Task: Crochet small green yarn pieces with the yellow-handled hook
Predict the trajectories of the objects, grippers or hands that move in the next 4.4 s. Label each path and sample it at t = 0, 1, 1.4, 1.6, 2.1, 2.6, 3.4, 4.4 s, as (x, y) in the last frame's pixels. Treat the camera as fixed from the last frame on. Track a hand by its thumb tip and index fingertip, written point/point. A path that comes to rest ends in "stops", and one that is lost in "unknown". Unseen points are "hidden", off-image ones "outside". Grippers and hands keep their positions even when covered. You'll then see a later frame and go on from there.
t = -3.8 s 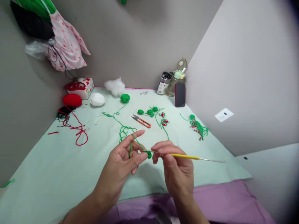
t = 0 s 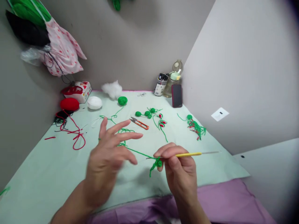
yellow-handled crochet hook: (186, 155) (177, 188) (177, 156) (175, 151) (179, 162) (177, 148) (186, 168) (179, 168)
small green crochet piece with trailing yarn: (158, 163) (151, 157) (151, 158) (150, 157) (152, 155) (152, 158) (148, 159) (150, 158)
left hand: (123, 149)/(139, 165) (153, 156)/(151, 139) (151, 157)/(147, 136) (150, 157)/(147, 136) (150, 156)/(144, 135) (149, 155)/(147, 138) (144, 155)/(145, 141) (150, 154)/(150, 142)
right hand: (171, 154)/(163, 157) (156, 163)/(153, 160) (161, 152)/(156, 153) (164, 150)/(158, 153) (158, 154)/(154, 153) (168, 147)/(161, 153) (163, 162)/(154, 161) (157, 162)/(150, 158)

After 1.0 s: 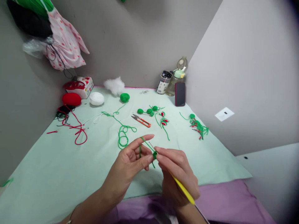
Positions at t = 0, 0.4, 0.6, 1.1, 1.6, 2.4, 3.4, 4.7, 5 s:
yellow-handled crochet hook: (181, 187) (182, 155) (180, 149) (184, 161) (183, 146) (191, 167) (184, 167) (176, 176) (187, 155)
left hand: (157, 154)/(154, 137) (154, 155)/(151, 133) (153, 155)/(150, 133) (153, 153)/(147, 132) (152, 153)/(150, 136) (147, 152)/(148, 139) (154, 152)/(153, 140) (155, 152)/(150, 135) (157, 152)/(155, 139)
right hand: (159, 161)/(158, 158) (165, 151)/(160, 150) (168, 148)/(162, 151) (162, 152)/(158, 151) (173, 146)/(165, 151) (167, 161)/(158, 159) (161, 160)/(154, 156) (160, 156)/(154, 153) (168, 151)/(163, 150)

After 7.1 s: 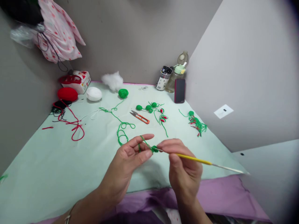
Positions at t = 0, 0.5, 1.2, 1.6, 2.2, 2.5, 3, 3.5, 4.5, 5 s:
yellow-handled crochet hook: (192, 159) (177, 182) (169, 182) (185, 146) (183, 146) (180, 142) (193, 156) (169, 190) (193, 165) (191, 152)
right hand: (170, 152)/(162, 151) (159, 158)/(152, 152) (157, 156)/(149, 151) (174, 145)/(166, 148) (168, 144)/(163, 144) (173, 142)/(165, 146) (172, 153)/(164, 153) (158, 159)/(149, 157) (169, 154)/(163, 152) (174, 149)/(167, 148)

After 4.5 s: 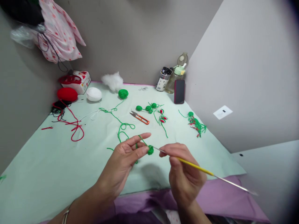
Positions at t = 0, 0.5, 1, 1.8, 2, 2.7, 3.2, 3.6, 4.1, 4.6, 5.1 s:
yellow-handled crochet hook: (192, 166) (191, 153) (192, 156) (179, 171) (183, 179) (194, 154) (185, 182) (188, 160) (192, 158) (190, 167) (185, 171)
small green crochet piece with trailing yarn: (150, 150) (151, 152) (149, 152) (155, 161) (157, 157) (156, 156) (155, 157) (157, 153) (150, 152) (150, 151) (158, 155)
left hand: (153, 145)/(151, 135) (152, 147)/(150, 134) (149, 146)/(147, 132) (157, 153)/(142, 125) (156, 154)/(142, 127) (153, 149)/(147, 130) (153, 148)/(151, 134) (156, 152)/(153, 135) (151, 144)/(152, 136) (152, 146)/(154, 137) (156, 151)/(152, 133)
right hand: (169, 155)/(163, 152) (174, 149)/(167, 148) (174, 152)/(166, 153) (157, 157)/(151, 152) (162, 157)/(158, 154) (176, 153)/(167, 152) (164, 161)/(156, 156) (164, 154)/(159, 152) (176, 152)/(169, 151) (169, 155)/(163, 152) (161, 156)/(158, 152)

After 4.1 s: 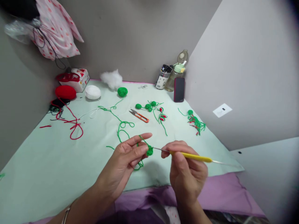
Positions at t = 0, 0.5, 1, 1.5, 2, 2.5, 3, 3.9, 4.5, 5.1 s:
yellow-handled crochet hook: (192, 156) (190, 165) (184, 169) (179, 148) (182, 143) (194, 156) (197, 180) (178, 190) (190, 155) (190, 162)
small green crochet piece with trailing yarn: (149, 151) (149, 150) (157, 153) (158, 152) (157, 153) (154, 153) stops
left hand: (151, 143)/(151, 134) (152, 144)/(154, 136) (156, 149)/(152, 132) (157, 150)/(153, 131) (153, 147)/(151, 133) (150, 147)/(150, 138) (148, 146)/(148, 136) (157, 151)/(154, 134) (152, 146)/(150, 134) (151, 146)/(151, 138)
right hand: (176, 150)/(169, 149) (169, 154)/(162, 150) (161, 154)/(157, 151) (167, 147)/(163, 145) (178, 142)/(169, 144) (179, 152)/(169, 149) (174, 167)/(165, 158) (159, 163)/(155, 157) (177, 151)/(169, 151) (169, 156)/(161, 152)

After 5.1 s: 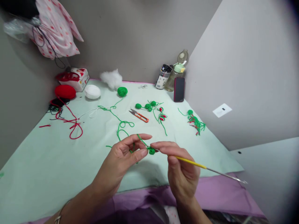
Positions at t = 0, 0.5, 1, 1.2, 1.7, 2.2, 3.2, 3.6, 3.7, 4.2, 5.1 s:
yellow-handled crochet hook: (189, 161) (185, 158) (183, 156) (182, 157) (177, 175) (172, 179) (160, 180) (181, 171) (183, 172) (182, 153) (184, 155)
small green crochet piece with trailing yarn: (151, 151) (152, 150) (150, 152) (150, 149) (150, 151) (149, 149) (148, 148) (150, 152) (148, 150) (146, 150) (145, 150)
left hand: (149, 146)/(150, 137) (157, 152)/(152, 134) (153, 147)/(149, 131) (154, 147)/(149, 130) (150, 145)/(147, 130) (150, 144)/(145, 130) (150, 146)/(147, 132) (150, 145)/(148, 132) (148, 144)/(146, 132) (148, 144)/(146, 133) (146, 145)/(149, 135)
right hand: (168, 155)/(160, 151) (166, 151)/(160, 149) (166, 151)/(160, 149) (165, 152)/(158, 150) (157, 156)/(153, 153) (155, 157)/(149, 153) (153, 157)/(145, 149) (161, 157)/(157, 153) (163, 158)/(159, 153) (172, 150)/(165, 149) (171, 151)/(166, 148)

